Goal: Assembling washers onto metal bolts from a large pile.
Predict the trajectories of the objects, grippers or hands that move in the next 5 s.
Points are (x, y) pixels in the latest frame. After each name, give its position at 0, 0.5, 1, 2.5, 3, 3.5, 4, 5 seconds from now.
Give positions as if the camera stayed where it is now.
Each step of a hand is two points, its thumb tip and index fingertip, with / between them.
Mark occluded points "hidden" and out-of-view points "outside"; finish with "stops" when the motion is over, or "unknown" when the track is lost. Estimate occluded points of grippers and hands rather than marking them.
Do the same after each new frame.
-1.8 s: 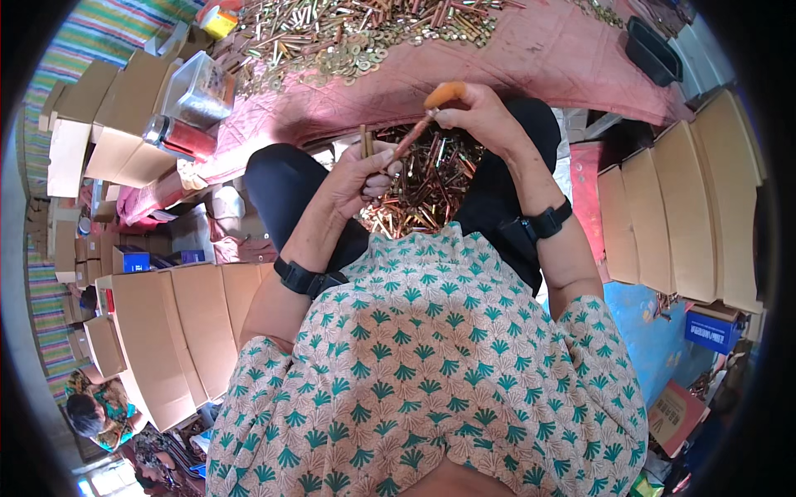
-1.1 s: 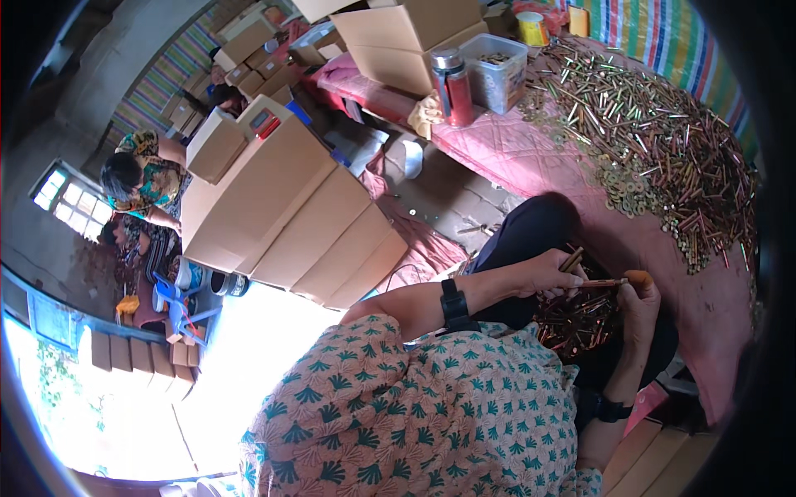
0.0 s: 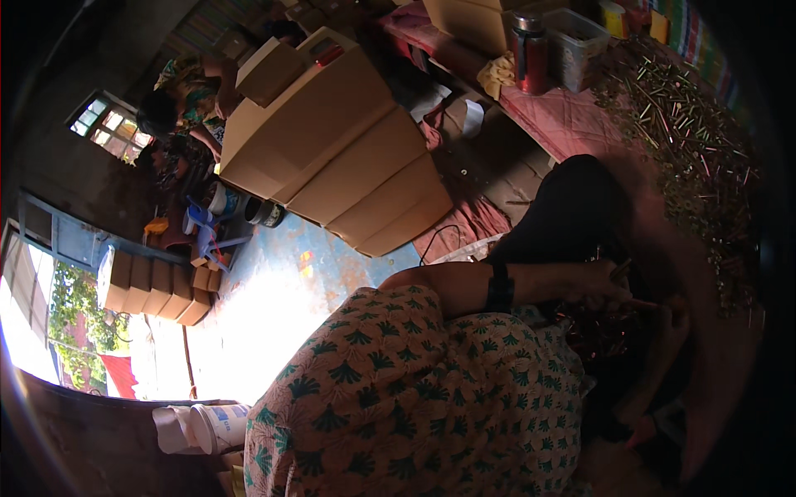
metal bolt with copper-colored sleeve: (639, 303) (631, 302) (623, 300) hidden hidden hidden hidden hidden
brass-colored bolt: hidden hidden hidden (647, 241) (662, 238) (674, 254) (672, 261) hidden
brass-colored bolt: hidden hidden hidden (644, 233) (655, 221) (667, 239) (666, 249) (663, 235)
flat metal washer: hidden hidden hidden hidden hidden (691, 241) (687, 257) hidden
left hand: (627, 297)/(622, 298) (628, 300)/(624, 298) (613, 293)/(608, 300) (656, 242)/(658, 248) (663, 241)/(664, 250) (671, 259)/(672, 266) (663, 267)/(666, 266) (663, 259)/(664, 261)
right hand: (661, 309)/(665, 300) (668, 312)/(661, 309) (645, 303)/(646, 300) (720, 262)/(723, 256) (691, 235)/(698, 240) (690, 248)/(692, 245) (695, 267)/(698, 255) (707, 263)/(709, 258)

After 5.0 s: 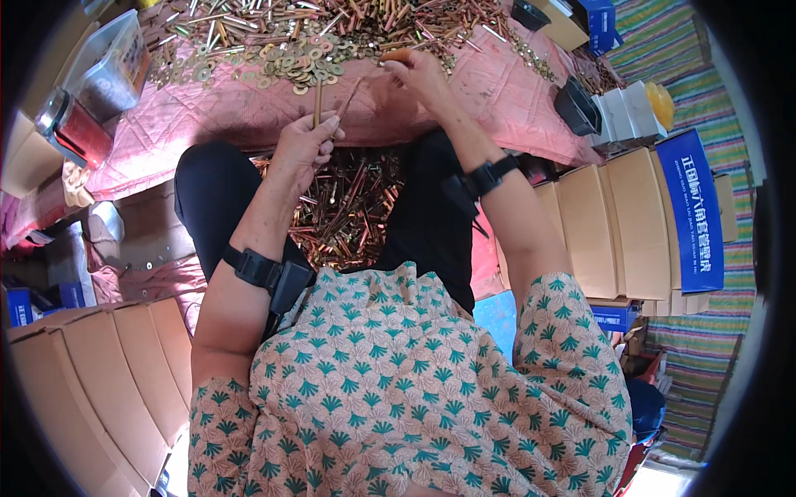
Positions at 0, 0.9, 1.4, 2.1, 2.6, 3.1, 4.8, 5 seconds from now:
brass-colored bolt: (317, 103) (322, 101) (328, 101) (328, 102) (329, 101) (327, 105) (339, 104) (345, 104)
right hand: (386, 67)/(383, 62) (368, 80)/(363, 74) (379, 79)/(371, 71) (380, 80)/(375, 74) (370, 75)/(374, 77) (372, 75)/(368, 75) (351, 85)/(354, 78) (370, 72)/(366, 62)

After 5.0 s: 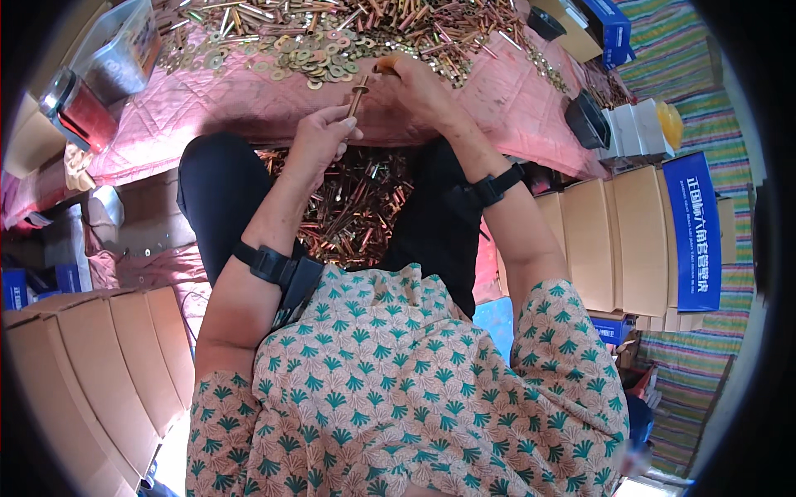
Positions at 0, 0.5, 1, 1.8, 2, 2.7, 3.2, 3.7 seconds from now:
brass-colored bolt: (356, 102) (365, 111) (375, 121) (367, 102) (366, 97) (364, 105) (360, 96) (354, 100)
flat metal washer: (361, 88) (368, 104) hidden hidden hidden hidden hidden hidden
copper-colored bolt sleeve: hidden (385, 94) (385, 108) (373, 94) (369, 91) (367, 99) (364, 90) (358, 94)
right hand: (383, 71)/(379, 60) (389, 93)/(374, 82) (375, 107)/(370, 84) (395, 66)/(394, 59) (390, 76)/(387, 65) (386, 79)/(381, 69) stops

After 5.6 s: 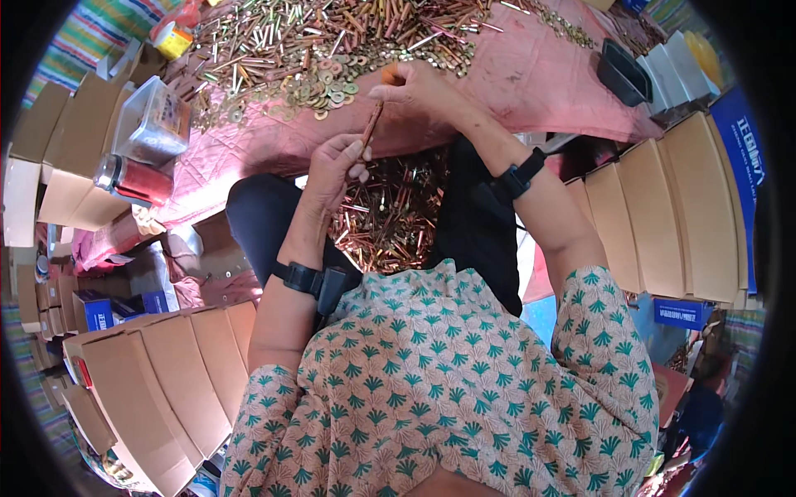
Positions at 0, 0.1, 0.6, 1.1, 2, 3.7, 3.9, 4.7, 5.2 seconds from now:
brass-colored bolt: (371, 127) (371, 124) (388, 132) hidden hidden hidden hidden hidden hidden
copper-colored bolt sleeve: (373, 121) (373, 118) (393, 125) hidden hidden hidden hidden hidden hidden
left hand: (359, 142)/(367, 141) (360, 142)/(368, 141) (367, 144)/(376, 146) (270, 127)/(268, 103) (272, 133)/(264, 108) (259, 132)/(248, 111) stops
right hand: (373, 96)/(377, 89) (379, 97)/(379, 92) (394, 85)/(398, 80) (510, 85)/(516, 74) (518, 82)/(520, 74) (508, 35)/(516, 23) (502, 53)/(515, 42) (533, 59)/(532, 60) (590, 85)/(591, 71)

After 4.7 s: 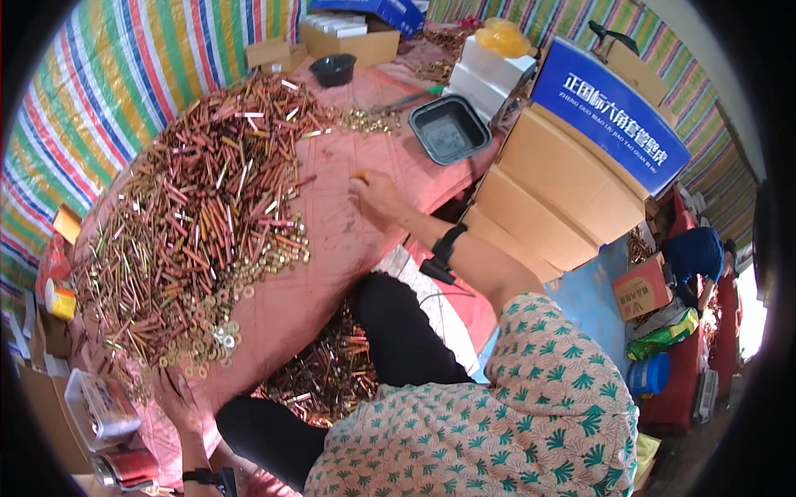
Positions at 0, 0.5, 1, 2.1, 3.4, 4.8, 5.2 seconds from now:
green-handled metal scraper: (408, 99) (408, 99) (408, 99) (325, 173) (83, 275) (94, 311) (85, 331)
right hand: (353, 183)/(353, 181) (413, 165)/(408, 152) (397, 112)/(393, 99) (357, 170)/(344, 157) (84, 274)/(81, 267) (134, 275)/(112, 257) (86, 330)/(75, 319)

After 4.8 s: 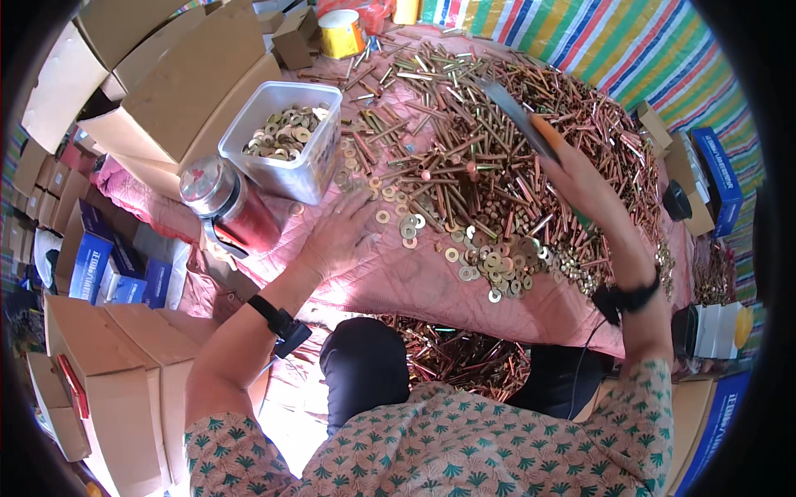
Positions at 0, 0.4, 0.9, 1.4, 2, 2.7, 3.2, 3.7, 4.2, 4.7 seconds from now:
green-handled metal scraper: (535, 137) (370, 84) (493, 83) (429, 86) (551, 196) (453, 83) (539, 142) (446, 107) (536, 161) (540, 89)
left hand: (374, 237)/(374, 202) (378, 237)/(379, 201) (377, 234)/(378, 199) (344, 246)/(339, 212) (369, 232)/(368, 200) (372, 235)/(373, 202) (373, 233)/(373, 199) (372, 232)/(372, 198) (371, 232)/(377, 195) (380, 231)/(381, 197)
right hand: (548, 160)/(537, 116) (367, 84)/(362, 63) (490, 92)/(484, 68) (423, 91)/(416, 76) (557, 229)/(557, 196) (446, 85)/(452, 70) (544, 156)/(539, 119) (439, 113)/(439, 102) (544, 174)/(532, 137) (538, 90)/(536, 81)

